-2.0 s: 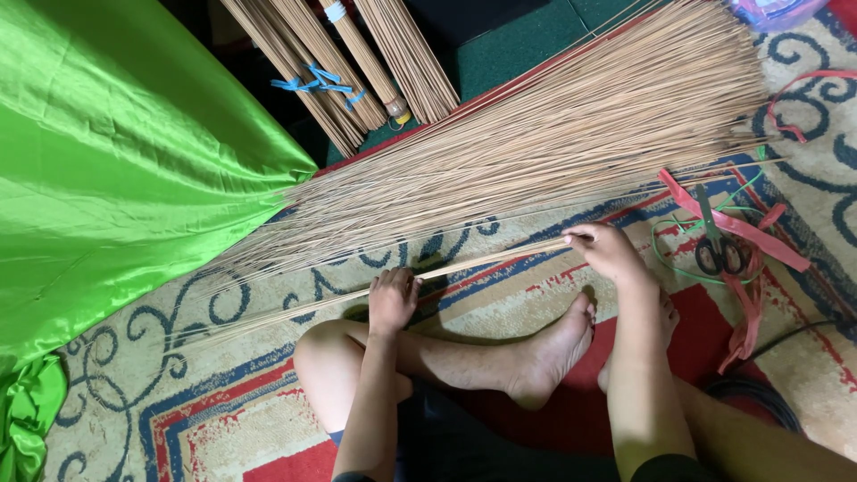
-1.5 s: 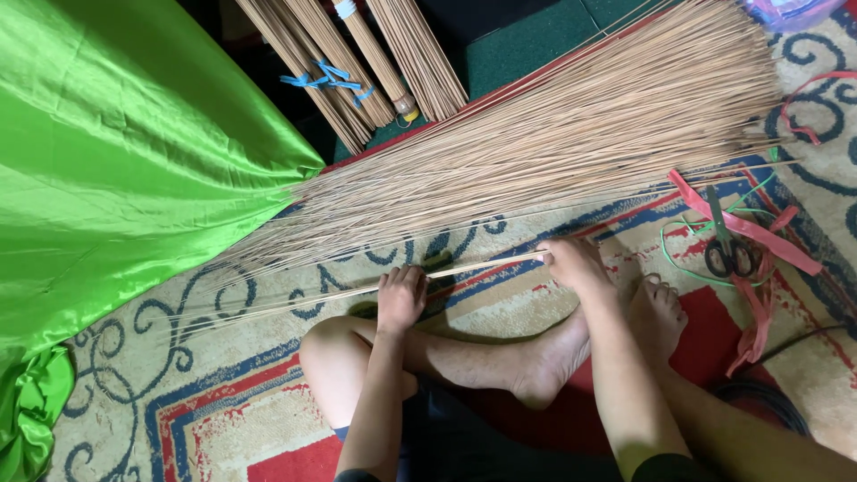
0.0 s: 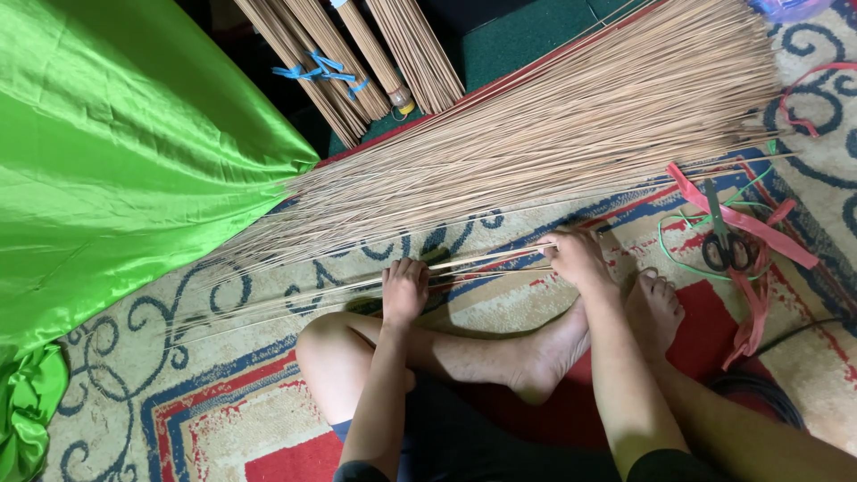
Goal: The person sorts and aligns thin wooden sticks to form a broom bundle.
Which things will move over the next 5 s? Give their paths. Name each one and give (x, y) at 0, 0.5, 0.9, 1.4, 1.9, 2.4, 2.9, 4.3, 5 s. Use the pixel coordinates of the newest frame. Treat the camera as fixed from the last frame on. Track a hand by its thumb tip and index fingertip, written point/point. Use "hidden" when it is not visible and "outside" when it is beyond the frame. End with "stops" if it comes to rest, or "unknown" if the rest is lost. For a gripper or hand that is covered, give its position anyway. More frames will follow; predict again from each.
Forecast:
right hand: (545, 250)/(538, 249) (543, 258)/(539, 254) (542, 256)/(537, 253) (541, 257)/(535, 252) (541, 256)/(536, 253) (541, 259)/(537, 255) (538, 262)/(534, 255) stops

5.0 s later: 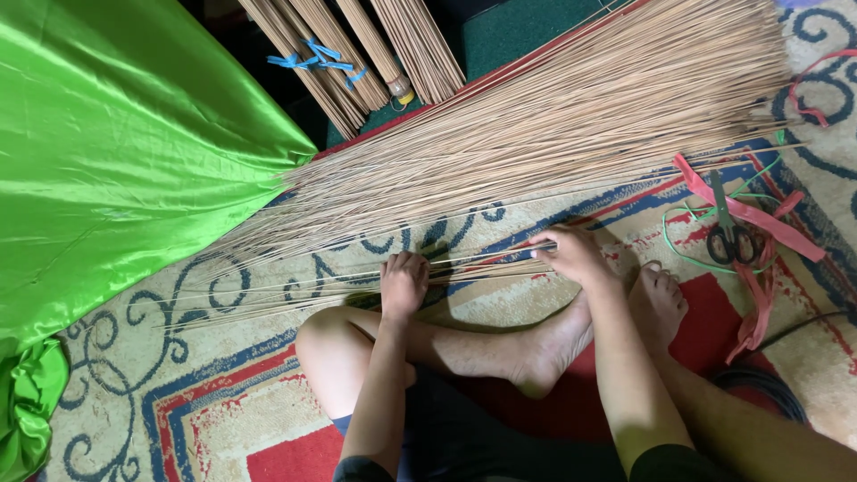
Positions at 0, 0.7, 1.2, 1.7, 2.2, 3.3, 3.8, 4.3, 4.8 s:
left hand: (426, 267)/(423, 265) (432, 285)/(421, 274) (431, 283)/(420, 274) (417, 275)/(413, 279) (429, 281)/(424, 278) (443, 276)/(423, 277) stops
right hand: (534, 257)/(529, 247) (532, 276)/(534, 262) (528, 274)/(530, 262) (531, 253)/(538, 250) (612, 202)/(575, 211) (607, 203)/(573, 224) (615, 208)/(602, 206) (615, 206)/(573, 217) (613, 199)/(562, 212)

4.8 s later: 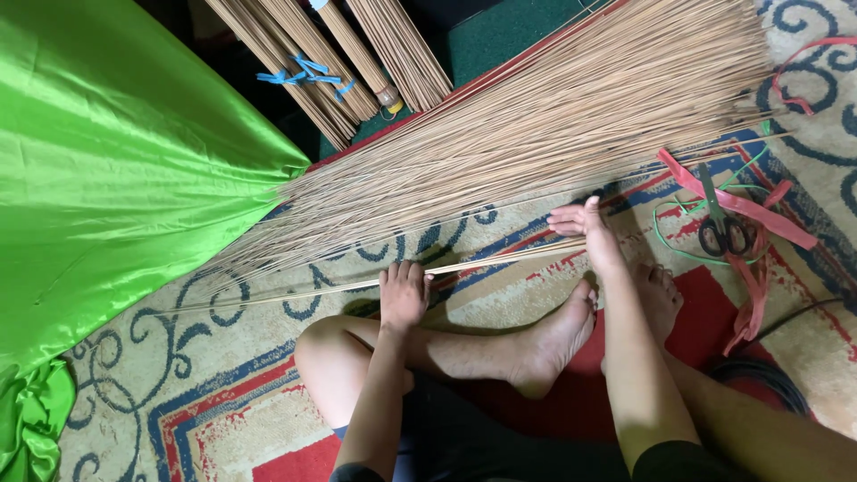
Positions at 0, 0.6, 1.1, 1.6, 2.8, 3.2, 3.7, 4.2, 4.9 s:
single thin wooden stick: hidden hidden hidden hidden (446, 238) (422, 253) (391, 273) (389, 274) (402, 269)
left hand: (435, 275)/(418, 279) (432, 279)/(419, 280) (432, 284)/(425, 281) (427, 268)/(417, 251) (361, 267)/(352, 275) (376, 270)/(368, 278) (396, 273)/(388, 282) (397, 275)/(391, 282) (403, 273)/(389, 284)
right hand: (600, 195)/(551, 210) (528, 256)/(537, 250) (532, 262)/(541, 253) (522, 244)/(523, 225) (554, 219)/(557, 222) (498, 235)/(499, 238) (478, 245)/(477, 244) (528, 246)/(523, 249) (505, 252)/(505, 253)

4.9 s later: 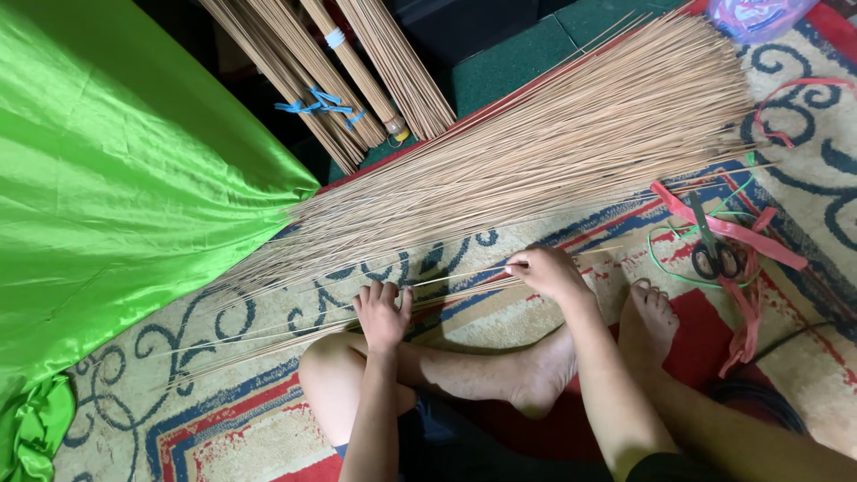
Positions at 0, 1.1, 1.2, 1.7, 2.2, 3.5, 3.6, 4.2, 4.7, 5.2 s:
single thin wooden stick: (408, 285) (426, 279) (426, 279) (433, 276) (422, 275) (406, 293) (416, 288) (434, 281) (428, 282) (410, 288)
left hand: (409, 290)/(396, 300) (398, 292)/(391, 297) (390, 295)/(382, 297) (381, 301)/(373, 303) (373, 294)/(367, 300) (412, 294)/(403, 299) (404, 294)/(396, 297) (398, 292)/(394, 293) (401, 292)/(395, 293) (412, 293)/(400, 295)
right hand: (508, 270)/(507, 271) (495, 268)/(492, 267) (491, 269)/(489, 269) (490, 268)/(488, 269) (501, 262)/(502, 265) (484, 279)/(484, 281) (490, 274)/(489, 278) (510, 265)/(509, 266) (511, 268)/(514, 268) (520, 263)/(524, 267)

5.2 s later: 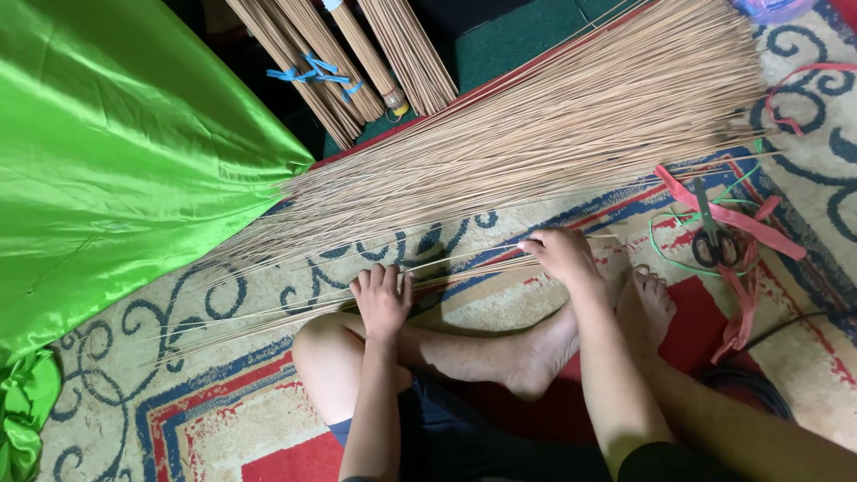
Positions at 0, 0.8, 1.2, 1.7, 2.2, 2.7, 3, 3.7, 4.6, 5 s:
small bundle of thin wooden sticks: (390, 292) (390, 292) (390, 292) (389, 287) (386, 292) (387, 292) (387, 284) (382, 282) (381, 275) (382, 275)
single thin wooden stick: (408, 269) (390, 275) (387, 274) hidden hidden hidden hidden hidden hidden hidden
left hand: (409, 274)/(398, 276) (402, 273)/(396, 279) (400, 274)/(397, 278) (404, 276)/(405, 276) (430, 294)/(422, 278) (430, 295)/(421, 280) (423, 284)/(410, 281) (407, 280)/(395, 285) (412, 271)/(397, 275) (413, 271)/(397, 275)
right hand: (522, 247)/(526, 251) (508, 257)/(504, 255) (527, 254)/(524, 251) (512, 263)/(505, 258) (511, 274)/(514, 262) (510, 279)/(513, 270) (521, 272)/(520, 262) (592, 195)/(557, 199) (581, 214)/(571, 196) (583, 222)/(569, 202)

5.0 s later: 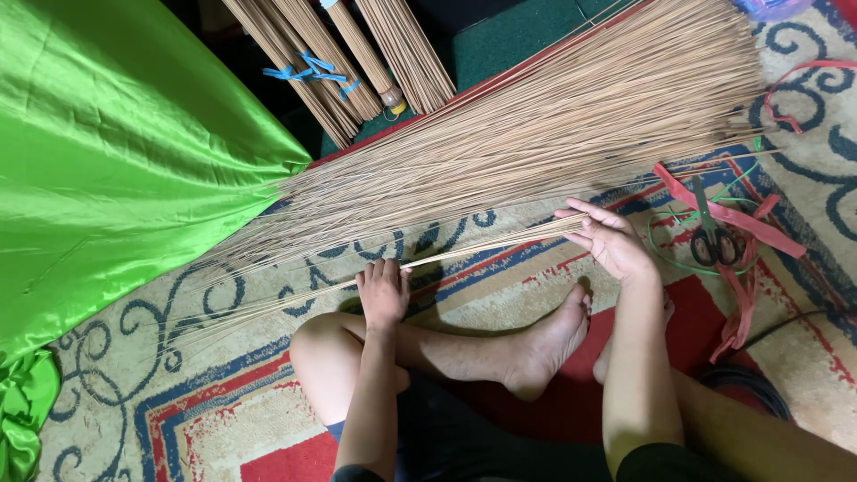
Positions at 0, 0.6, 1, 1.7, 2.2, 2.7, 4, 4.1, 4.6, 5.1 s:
left hand: (412, 269)/(396, 273) (414, 269)/(397, 276) (413, 268)/(396, 275) (412, 267)/(396, 275) (413, 268)/(396, 276) (414, 268)/(396, 276) (414, 268)/(397, 275) (414, 268)/(397, 276) (428, 277)/(409, 278) (421, 274)/(404, 277)
right hand: (582, 220)/(568, 200) (584, 206)/(579, 194) (586, 213)/(579, 194) (584, 217)/(581, 196) (581, 220)/(583, 195) (582, 218)/(585, 203) (582, 223)/(582, 209) (581, 222)/(582, 209) (607, 199)/(587, 191) (549, 236)/(560, 240)

